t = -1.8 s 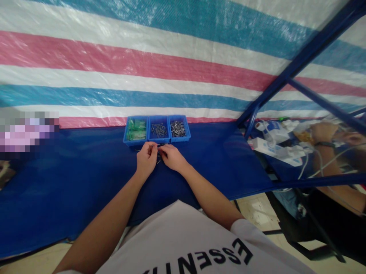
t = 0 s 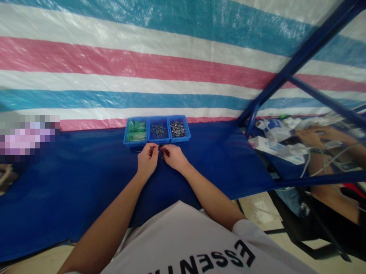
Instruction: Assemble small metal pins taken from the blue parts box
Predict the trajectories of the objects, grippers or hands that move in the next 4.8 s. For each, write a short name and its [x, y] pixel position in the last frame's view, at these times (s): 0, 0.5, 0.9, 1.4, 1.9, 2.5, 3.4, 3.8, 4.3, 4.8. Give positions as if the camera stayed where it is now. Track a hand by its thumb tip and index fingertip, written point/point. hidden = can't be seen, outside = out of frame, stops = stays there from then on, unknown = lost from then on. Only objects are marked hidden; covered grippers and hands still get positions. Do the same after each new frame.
right hand: [166, 153]/[159, 151] [168, 152]/[161, 150] [168, 152]/[160, 150] [164, 149]/[161, 146] [163, 146]/[163, 144] [163, 144]/[165, 143] [159, 148]/[160, 148] [162, 145]/[161, 145] [161, 146]/[160, 145] [161, 149]/[156, 144]

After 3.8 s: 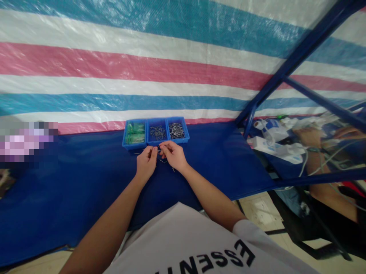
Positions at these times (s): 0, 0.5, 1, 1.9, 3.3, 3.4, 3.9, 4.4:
left hand: [156, 148]/[157, 154] [157, 148]/[157, 151] [157, 147]/[157, 149] [161, 151]/[160, 149] stops

